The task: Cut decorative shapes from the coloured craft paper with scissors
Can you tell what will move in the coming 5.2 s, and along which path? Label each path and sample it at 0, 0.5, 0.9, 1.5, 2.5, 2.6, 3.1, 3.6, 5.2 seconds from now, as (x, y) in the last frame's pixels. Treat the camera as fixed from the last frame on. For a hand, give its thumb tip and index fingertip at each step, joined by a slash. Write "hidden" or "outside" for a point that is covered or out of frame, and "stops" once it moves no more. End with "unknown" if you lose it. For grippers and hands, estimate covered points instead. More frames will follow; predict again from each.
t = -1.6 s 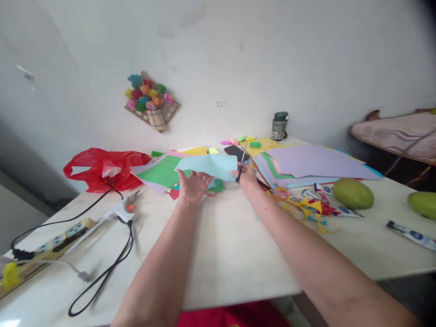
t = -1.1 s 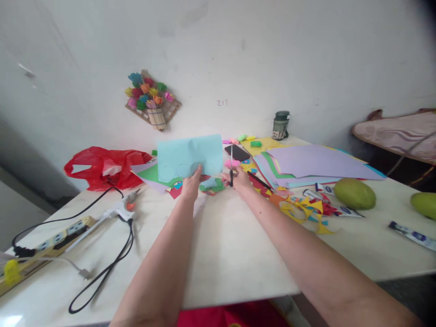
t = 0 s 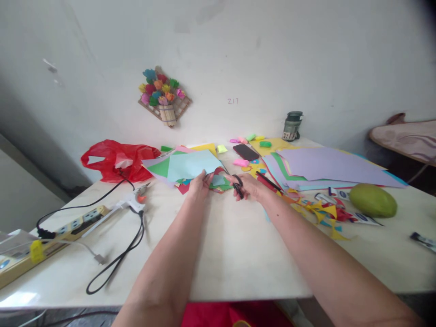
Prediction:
light blue paper sheet: (193, 165) (195, 166) (198, 162) (198, 160) (198, 163) (199, 163) (199, 161) (198, 162) (203, 160)
left hand: (205, 171)/(203, 169) (210, 170)/(209, 168) (213, 171)/(210, 166) (214, 170)/(210, 165) (214, 170)/(214, 168) (214, 171)/(214, 168) (215, 170)/(215, 168) (215, 170)/(213, 167) (208, 171)/(205, 170)

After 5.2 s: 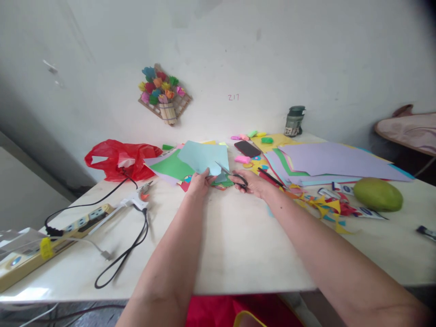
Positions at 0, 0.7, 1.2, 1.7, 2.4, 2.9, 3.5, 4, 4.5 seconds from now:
light blue paper sheet: (204, 157) (214, 158) (217, 158) (220, 159) (223, 159) (218, 157) (221, 155) stops

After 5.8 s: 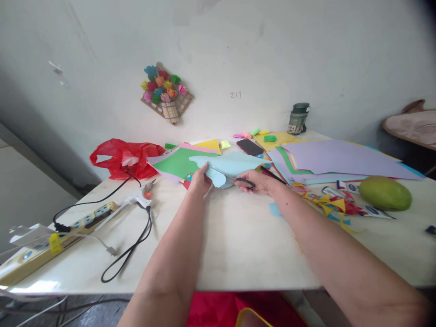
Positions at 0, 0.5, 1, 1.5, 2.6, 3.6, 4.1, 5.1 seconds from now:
light blue paper sheet: (232, 164) (229, 163) (228, 160) (228, 160) (235, 162) (235, 164) (239, 164) (245, 169)
light blue scalloped paper cutout: hidden hidden hidden hidden (223, 175) (220, 179) (222, 181) (216, 185)

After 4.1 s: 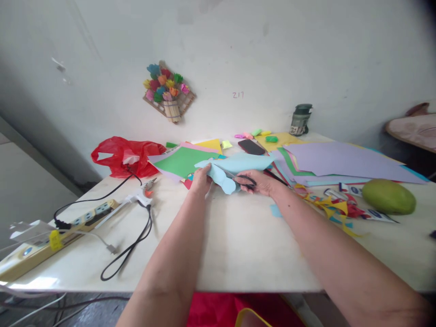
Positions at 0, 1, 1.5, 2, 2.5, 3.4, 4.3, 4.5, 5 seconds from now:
light blue scalloped paper cutout: (223, 181) (217, 185) (222, 182) (226, 178) (228, 174) hidden (230, 174) stops

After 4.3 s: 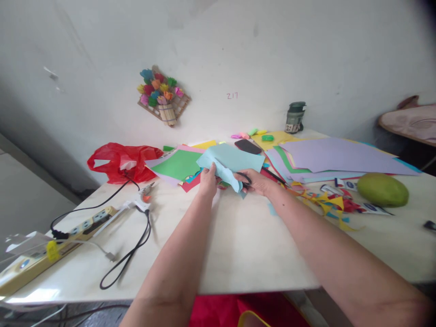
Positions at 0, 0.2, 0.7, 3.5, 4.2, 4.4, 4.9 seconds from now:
light blue paper sheet: (234, 159) (234, 160) (235, 160) hidden (244, 168) (246, 167) (247, 166)
light blue scalloped paper cutout: (227, 175) (227, 175) (226, 175) hidden (229, 185) (233, 183) (232, 178)

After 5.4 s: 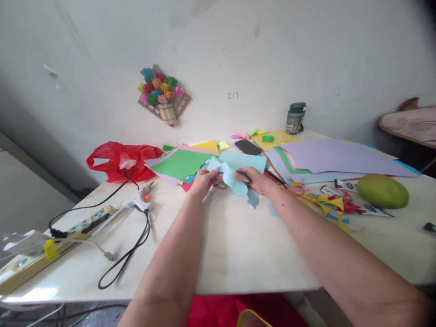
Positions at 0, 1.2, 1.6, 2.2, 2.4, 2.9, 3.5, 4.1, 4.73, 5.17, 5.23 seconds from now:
black-handled scissors: (243, 176) (241, 176) (238, 176) (236, 175) (236, 175) (238, 176) (243, 168) stops
light blue paper sheet: (244, 164) (244, 163) (243, 163) (245, 164) (245, 164) (245, 166) (245, 166) (239, 166) (190, 158) (176, 161) (174, 162)
light blue scalloped paper cutout: (231, 178) (236, 185) (233, 186) (232, 188) (233, 189) (235, 194) (230, 201) (231, 205) stops
left hand: (219, 169)/(219, 169) (220, 166)/(219, 166) (217, 167)/(216, 168) (216, 168)/(214, 169) (217, 168)/(213, 170) (218, 170)/(216, 172) (219, 172)/(218, 171) (221, 169)/(221, 167) (188, 162)/(184, 156) (179, 168)/(173, 164) (179, 170)/(173, 167)
right hand: (232, 178)/(236, 180) (233, 180)/(242, 182) (232, 180)/(237, 183) (235, 181)/(238, 184) (236, 181)/(239, 184) (235, 181)/(236, 184) (238, 171)/(240, 176) (239, 169)/(243, 173) (240, 168)/(242, 171) (239, 171)/(241, 173) (238, 172)/(240, 174)

